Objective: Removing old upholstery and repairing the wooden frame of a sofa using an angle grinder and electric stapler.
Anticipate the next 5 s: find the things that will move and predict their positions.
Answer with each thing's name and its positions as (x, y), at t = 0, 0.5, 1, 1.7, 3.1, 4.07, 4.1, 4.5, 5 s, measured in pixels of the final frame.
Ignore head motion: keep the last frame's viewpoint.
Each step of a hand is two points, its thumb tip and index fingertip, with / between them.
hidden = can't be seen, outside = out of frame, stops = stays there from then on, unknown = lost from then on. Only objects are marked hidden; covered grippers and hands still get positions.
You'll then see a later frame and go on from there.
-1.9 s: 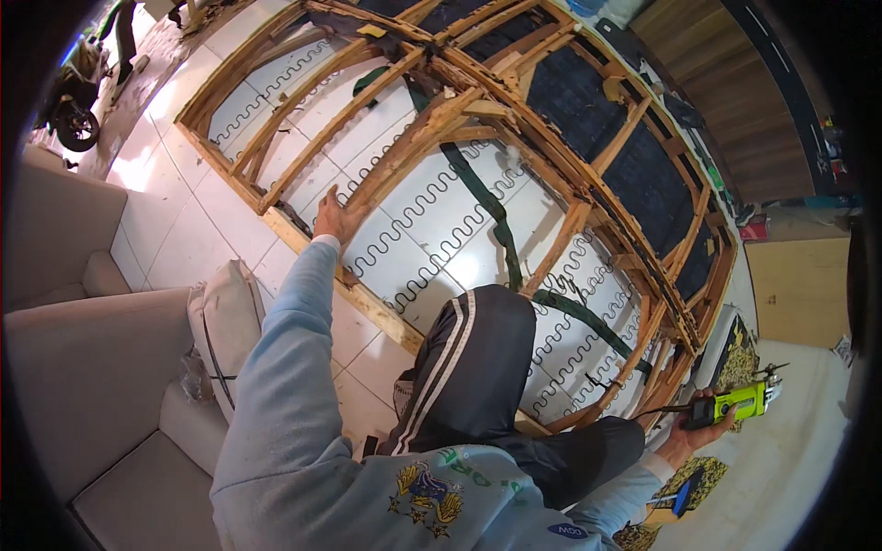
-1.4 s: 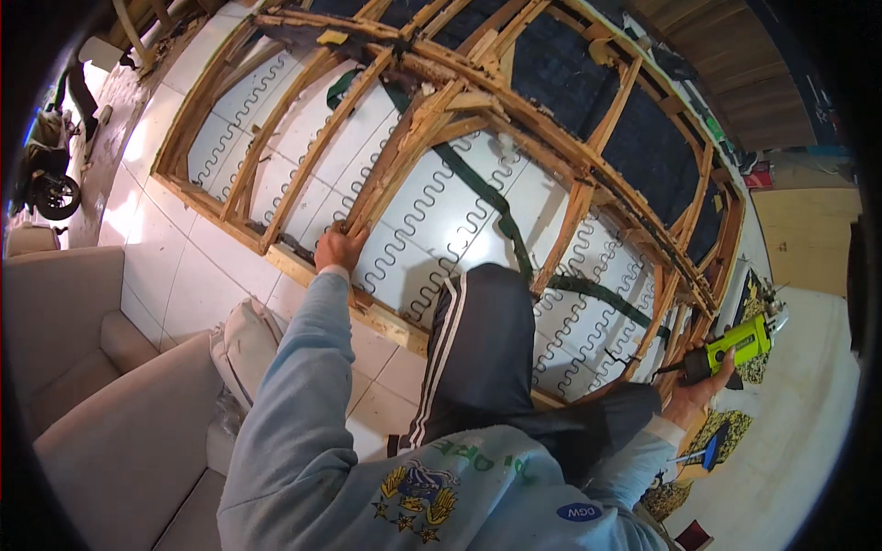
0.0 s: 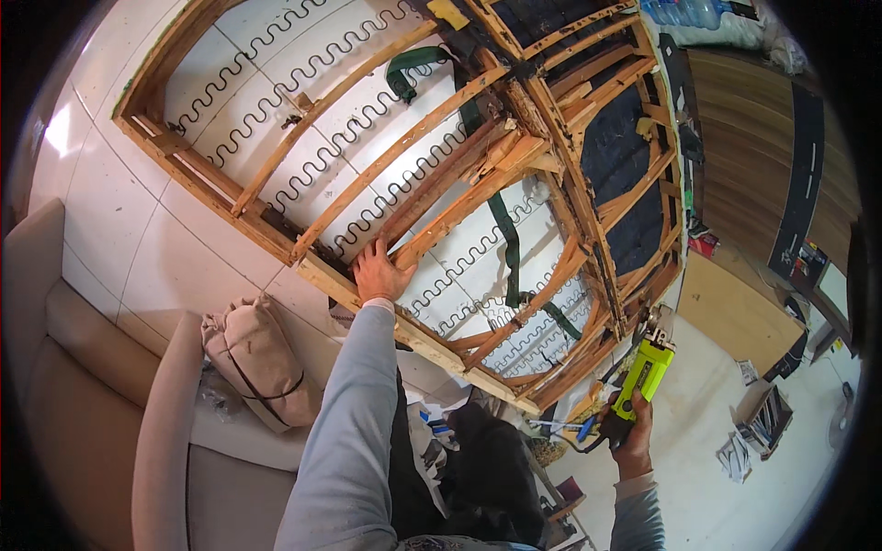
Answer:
lime green angle grinder: (642, 379) (633, 393) (606, 355) (547, 192) (494, 157) (493, 146) (494, 145) (492, 142) (488, 137)
left hand: (414, 267)/(380, 234) (316, 354)/(293, 336) (163, 323)/(165, 320) (360, 85)/(345, 48) (377, 75)/(348, 77) (384, 81)/(352, 86) stops
right hand: (640, 390)/(623, 381) (631, 400)/(611, 398) (606, 359)/(566, 353) (536, 189)/(522, 187) (473, 151)/(474, 162) (473, 141)/(474, 154) (472, 140)/(474, 153) (472, 137)/(472, 151) (465, 135)/(468, 147)

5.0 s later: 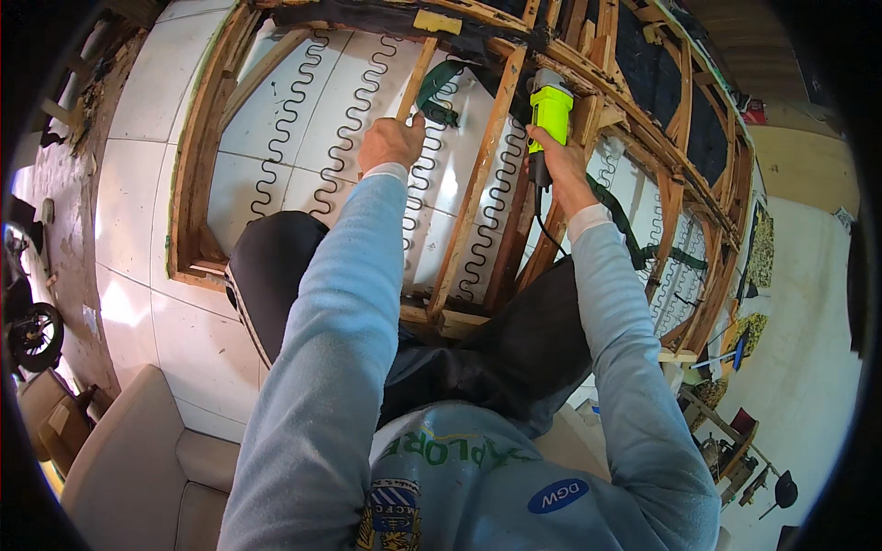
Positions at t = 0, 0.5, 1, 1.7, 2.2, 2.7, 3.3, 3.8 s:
lime green angle grinder: (549, 120) (552, 119) (550, 118) (562, 125) (573, 140) (575, 135) (569, 132) (565, 128)
right hand: (528, 129)/(535, 139) (531, 123)/(537, 135) (529, 125)/(535, 134) (542, 128)/(546, 140) (557, 142)/(558, 156) (557, 138)/(562, 151) (551, 135)/(557, 149) (545, 132)/(551, 144)

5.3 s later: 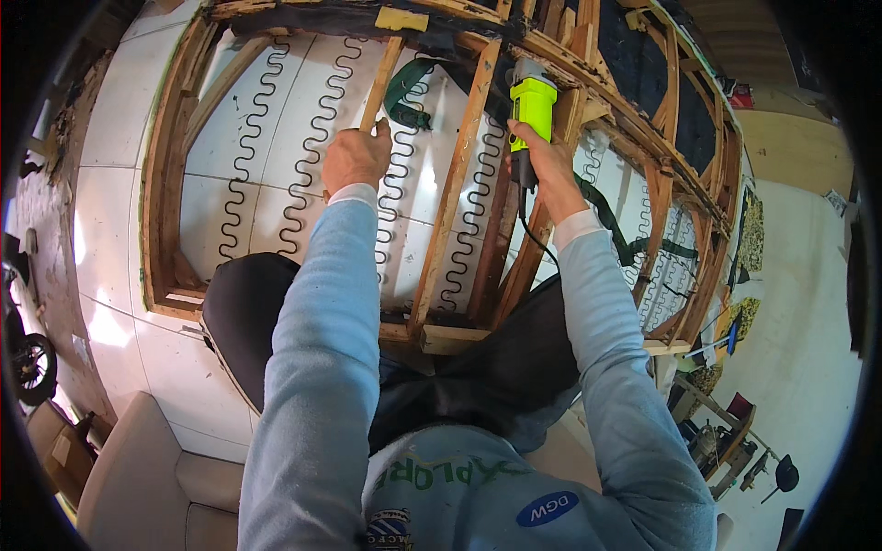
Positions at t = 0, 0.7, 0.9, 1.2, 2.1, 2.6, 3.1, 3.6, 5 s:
lime green angle grinder: (531, 116) (537, 121) (539, 122) (539, 124) (540, 126) (538, 124) (526, 129) (503, 121) (514, 115)
left hand: (384, 121)/(359, 146) (382, 122)/(356, 145) (382, 121)/(357, 145) (382, 121)/(356, 144) (381, 122)/(355, 145) (380, 120)/(354, 144) (369, 120)/(341, 142) (349, 117)/(329, 139) (355, 122)/(328, 145)
right hand: (511, 124)/(517, 132) (519, 126)/(524, 139) (521, 127)/(526, 140) (521, 130)/(527, 141) (521, 130)/(527, 142) (519, 129)/(525, 141) (503, 138)/(510, 144) (481, 134)/(491, 140) (492, 125)/(507, 119)

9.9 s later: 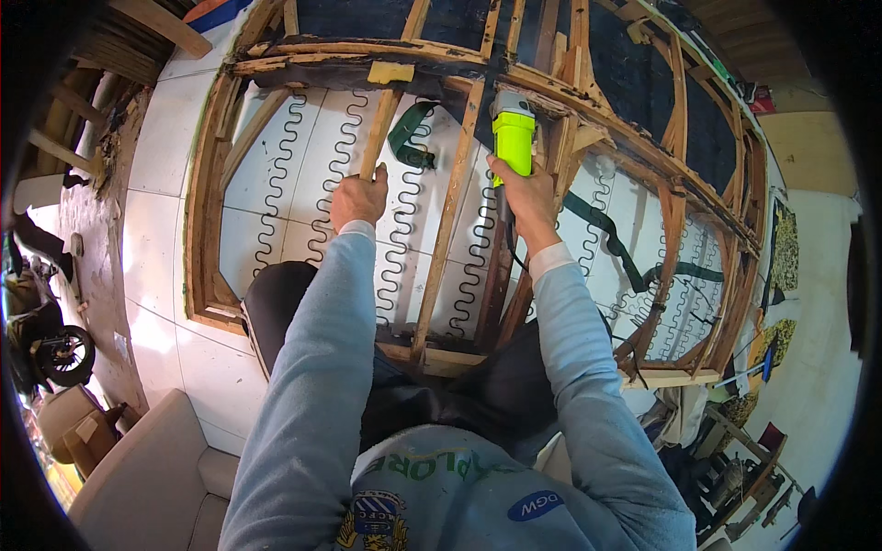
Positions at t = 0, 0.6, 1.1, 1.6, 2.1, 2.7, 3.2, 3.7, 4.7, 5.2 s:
lime green angle grinder: (513, 146) (511, 146) (512, 146) (508, 146) (509, 147) (522, 152) (640, 138) (561, 144) (531, 162) (528, 156)
left hand: (382, 166)/(364, 184) (381, 166)/(364, 185) (382, 166)/(365, 187) (381, 167)/(361, 186) (374, 166)/(350, 187) (364, 161)/(347, 180) (360, 161)/(343, 173) (378, 147)/(343, 133) (400, 135)/(380, 146) (407, 134)/(381, 144)
right hand: (491, 160)/(502, 162) (490, 159)/(503, 162) (489, 158)/(501, 159) (487, 159)/(501, 162) (491, 163)/(504, 163) (497, 156)/(502, 155) (620, 132)/(611, 134) (539, 143)/(541, 141) (514, 165)/(522, 167) (507, 159)/(516, 161)

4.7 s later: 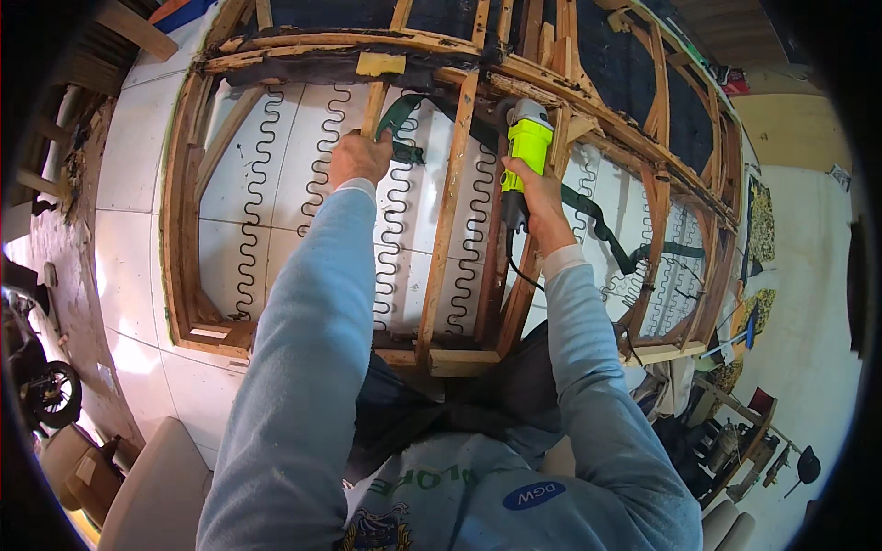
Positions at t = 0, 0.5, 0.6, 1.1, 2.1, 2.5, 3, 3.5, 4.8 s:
lime green angle grinder: (525, 154) (522, 149) (518, 148) (517, 145) (517, 143) (517, 144) (518, 143) (517, 142) (510, 139)
right hand: (509, 158)/(515, 159) (502, 152)/(509, 153) (499, 151)/(506, 153) (499, 146)/(506, 151) (499, 145)/(506, 150) (498, 145)/(505, 153) (499, 144)/(506, 150) (497, 144)/(506, 149) (490, 141)/(498, 146)

